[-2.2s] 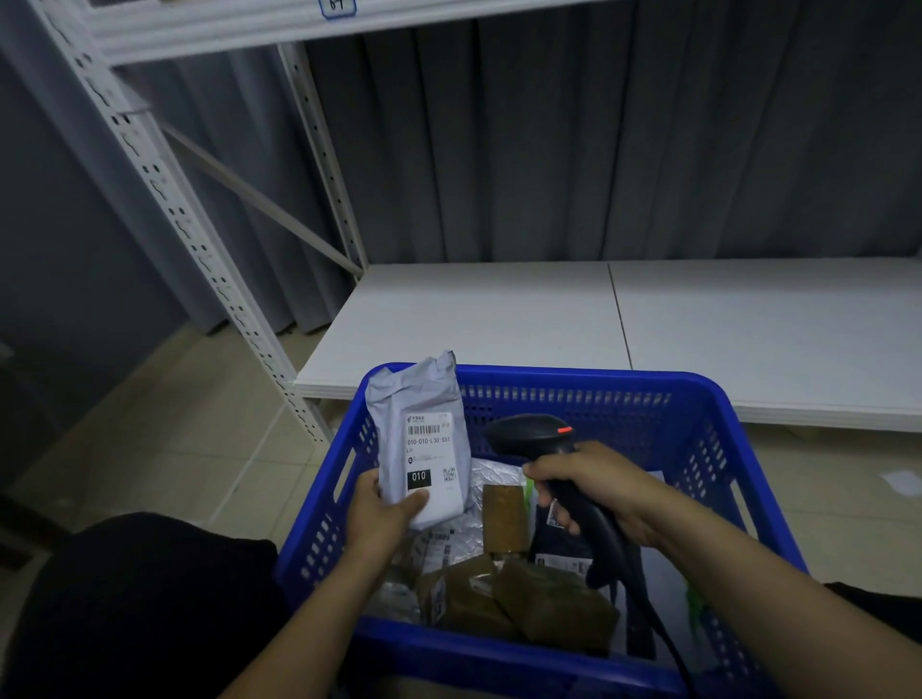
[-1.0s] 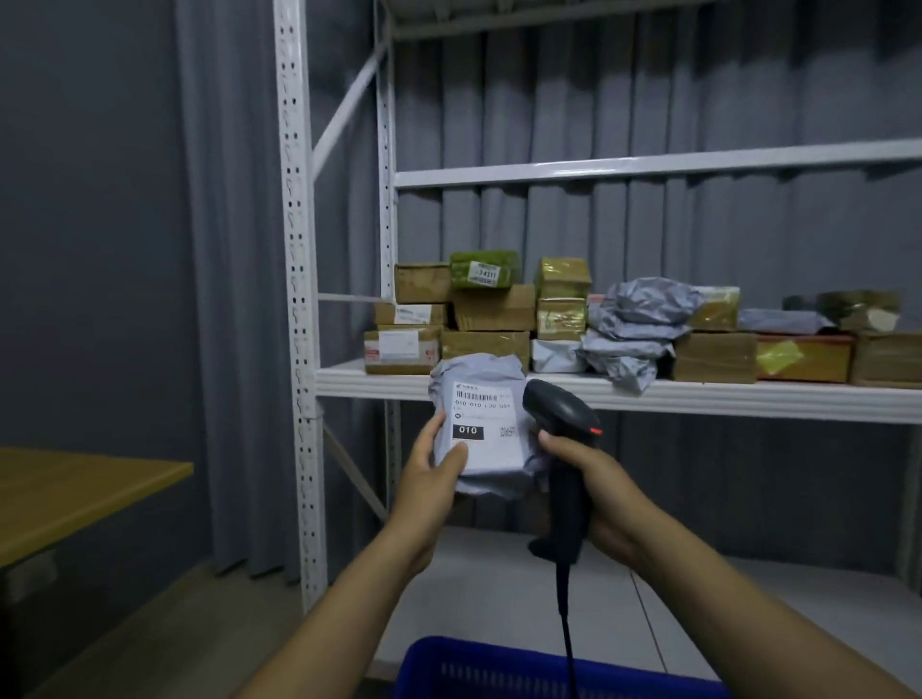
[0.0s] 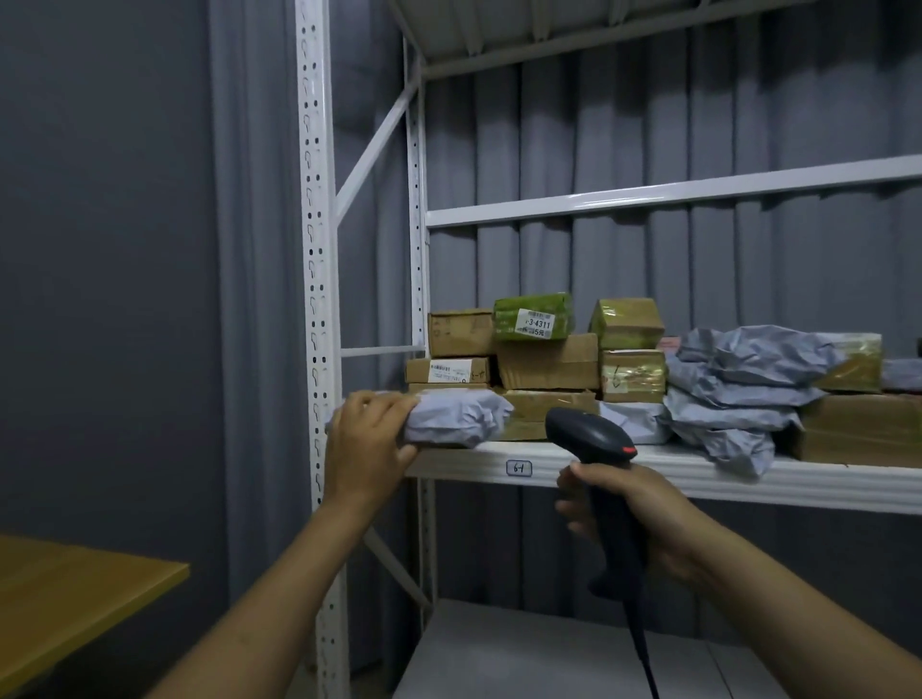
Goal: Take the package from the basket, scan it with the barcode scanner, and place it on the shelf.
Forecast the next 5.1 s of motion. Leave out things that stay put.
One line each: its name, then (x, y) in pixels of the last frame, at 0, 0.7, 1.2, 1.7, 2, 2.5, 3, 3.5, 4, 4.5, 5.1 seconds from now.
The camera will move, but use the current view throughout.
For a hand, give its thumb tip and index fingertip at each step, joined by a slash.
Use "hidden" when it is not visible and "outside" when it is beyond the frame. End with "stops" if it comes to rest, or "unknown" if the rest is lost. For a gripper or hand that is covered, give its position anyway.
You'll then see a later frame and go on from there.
black barcode scanner: (605, 473) (597, 471) (664, 536) outside outside outside outside outside outside outside outside
gray plastic mailer bag: (439, 417) (442, 378) stops
left hand: (415, 445)/(412, 405) (442, 422)/(435, 376) (482, 470)/(472, 413) outside outside outside outside outside outside outside outside
right hand: (568, 471)/(558, 479) (561, 468)/(558, 474) (619, 530)/(633, 548) outside outside outside outside outside outside outside outside

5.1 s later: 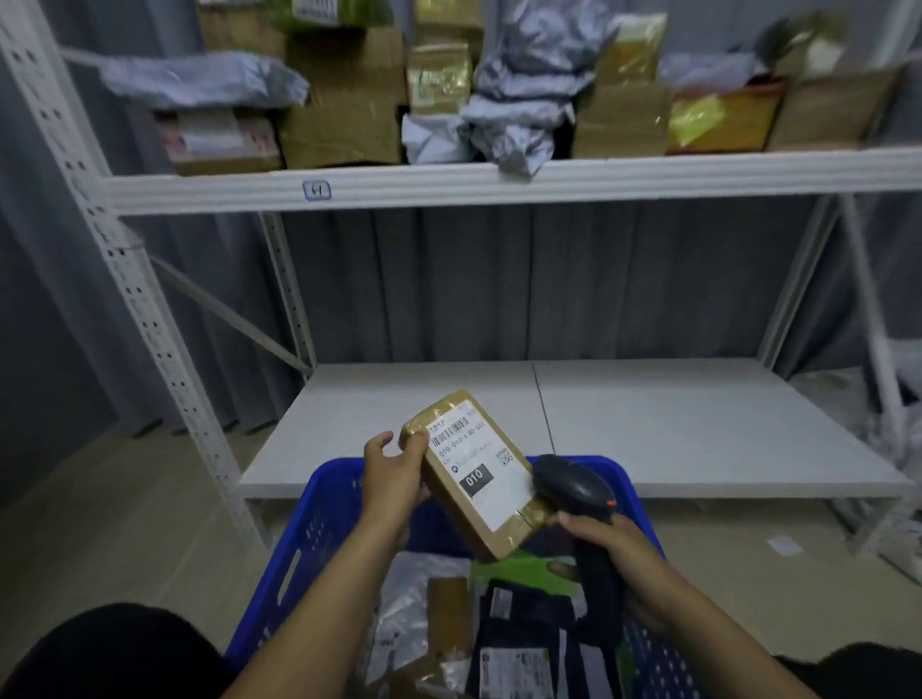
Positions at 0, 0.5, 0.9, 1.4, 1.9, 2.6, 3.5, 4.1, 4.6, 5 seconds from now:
black barcode scanner: (588, 519) (672, 329) (868, 157) outside (919, 96) (902, 111) (688, 400) (546, 588) (541, 594) (564, 555)
taped brown box with 010 label: (477, 474) (578, 239) (736, 66) outside (781, 17) (774, 16) (744, 30) stops
long cardboard box: (411, 682) hidden hidden hidden hidden hidden hidden outside (462, 671) (468, 566)
left hand: (421, 435)/(397, 429) (574, 315)/(536, 241) (676, 107)/(635, 87) outside/(722, 15) (721, 79)/(730, 42) (760, 87)/(755, 26) (594, 392)/(593, 365) (436, 688)/(440, 665) (423, 688)/(435, 632) (442, 615)/(430, 537)
right hand: (556, 527)/(544, 518) (635, 324)/(627, 316) (803, 152)/(799, 159) outside (873, 90)/(869, 103) (859, 104)/(855, 119) (648, 404)/(659, 418) (522, 597)/(533, 595) (521, 605)/(529, 602) (539, 545)/(534, 552)

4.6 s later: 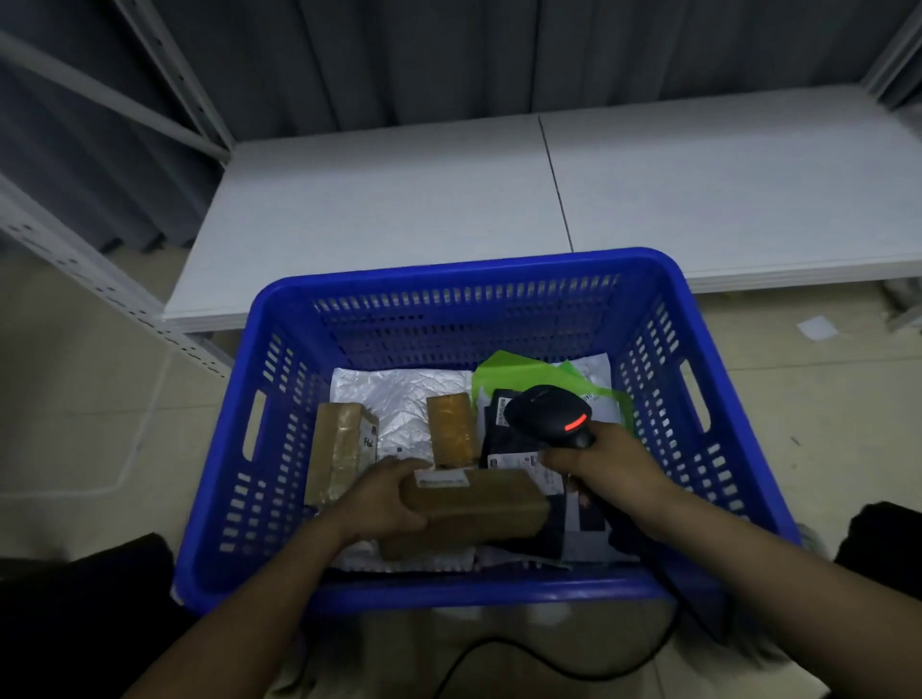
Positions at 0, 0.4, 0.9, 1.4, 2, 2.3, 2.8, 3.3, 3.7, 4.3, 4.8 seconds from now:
black barcode scanner: (566, 440) (608, 406) (651, 389) (638, 394) (622, 410) (612, 410) (582, 451) (588, 443) (857, 301) hidden hidden
long cardboard box: (468, 509) (472, 455) (488, 432) (474, 440) (465, 443) (401, 418) (355, 401) (379, 393) (580, 307) hidden hidden
left hand: (427, 525)/(435, 466) (438, 506)/(410, 396) (422, 459)/(333, 371) (378, 438)/(353, 404) (381, 449)/(332, 392) (374, 465)/(318, 414) (339, 457)/(274, 416) (354, 446)/(284, 399) (433, 308)/(385, 250) unknown
right hand: (540, 454)/(549, 448) (573, 396)/(562, 400) (617, 388)/(595, 370) (598, 401)/(584, 387) (579, 417)/(576, 405) (571, 422)/(573, 417) (558, 477)/(583, 484) (561, 471)/(578, 478) (763, 342)/(776, 268) unknown

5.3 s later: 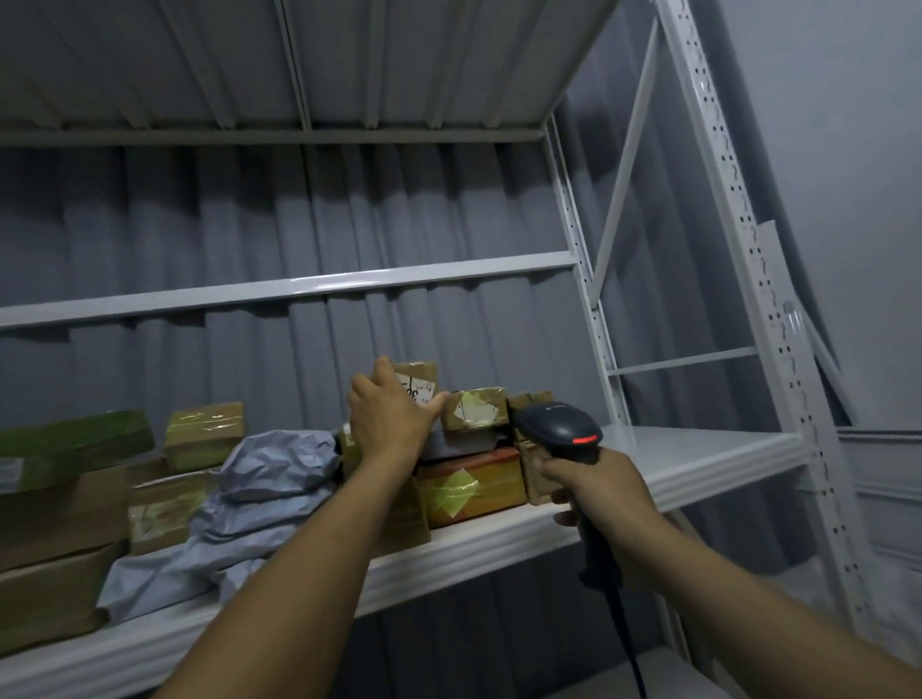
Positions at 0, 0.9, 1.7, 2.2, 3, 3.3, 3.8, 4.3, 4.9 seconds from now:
black barcode scanner: (573, 460) (567, 489) (553, 509) (532, 550) outside outside outside outside outside
long cardboard box: (412, 386) (438, 410) (435, 415) (427, 417) stops
left hand: (449, 390)/(383, 361) (424, 444)/(427, 376) (439, 448)/(432, 413) (428, 506)/(422, 474) outside outside outside outside outside
right hand: (537, 465)/(543, 459) (531, 492)/(537, 484) (519, 511)/(527, 505) (492, 560)/(504, 573) outside outside outside outside outside

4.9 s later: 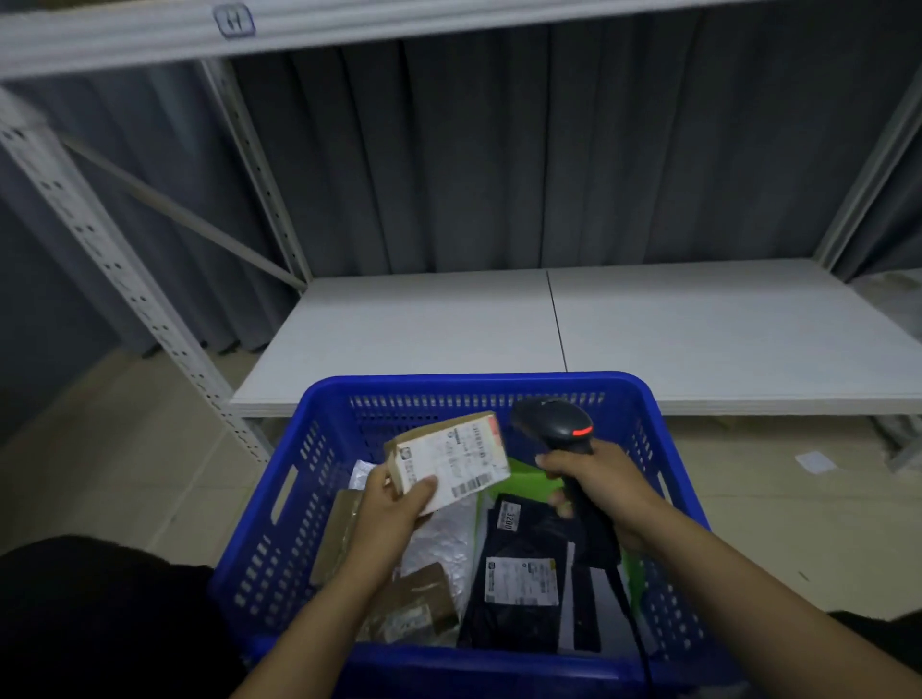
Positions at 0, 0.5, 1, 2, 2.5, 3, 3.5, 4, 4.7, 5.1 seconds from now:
black barcode scanner: (569, 454) (555, 495) (546, 487) (314, 25) outside outside outside (396, 387) (446, 477) (461, 473)
small orange-brown box: (449, 461) (383, 454) (395, 439) (191, 57) outside outside stops
cardboard box with handwritten number on label: (339, 535) (339, 535) (339, 535) (339, 535) (339, 535) (339, 535) (339, 535) (339, 535) (349, 528) (386, 501)
left hand: (428, 482)/(415, 466) (378, 480)/(359, 464) (385, 470)/(373, 459) (182, 103)/outside outside outside outside (309, 394)/(294, 355) (363, 558)/(326, 517) (385, 519)/(364, 491)
right hand: (535, 460)/(539, 463) (532, 514)/(548, 524) (525, 510)/(544, 521) (250, 40)/(261, 19) outside outside outside (362, 407)/(378, 410) (426, 489)/(436, 492) (439, 485)/(445, 486)

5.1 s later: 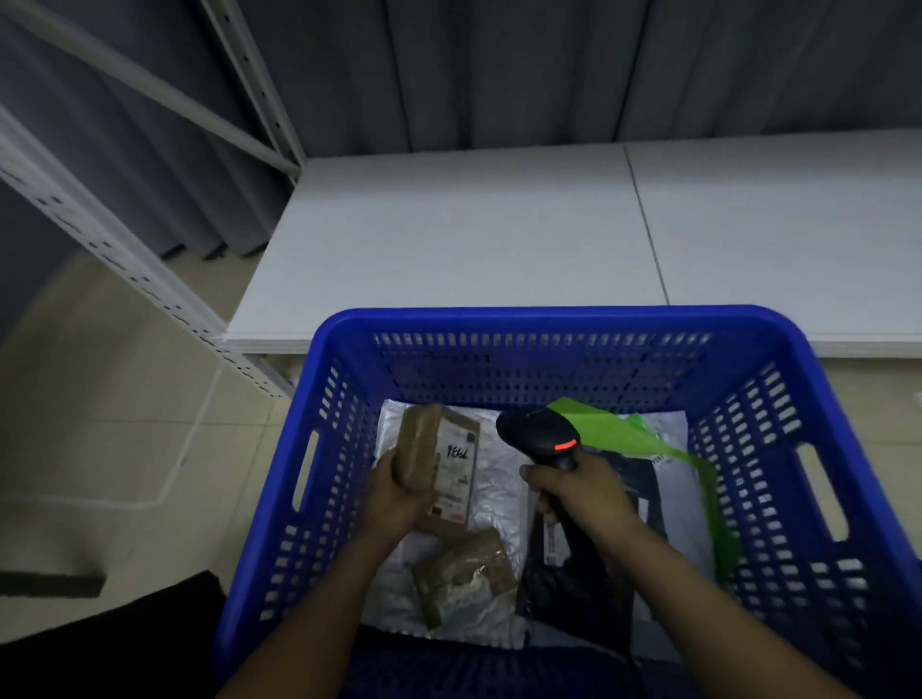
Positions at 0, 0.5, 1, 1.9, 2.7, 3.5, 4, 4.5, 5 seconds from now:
black barcode scanner: (553, 458) (652, 542) (699, 670) (740, 624) hidden hidden hidden hidden hidden
cardboard box with handwritten number on label: (438, 467) (554, 538) (435, 609) (496, 628) hidden hidden hidden hidden hidden
left hand: (440, 492)/(408, 452) (520, 552)/(471, 442) (383, 562)/(355, 489) (401, 550)/(383, 499) unknown
right hand: (522, 474)/(532, 475) (582, 568)/(587, 536) outside/(678, 689) (678, 663)/(675, 628) unknown

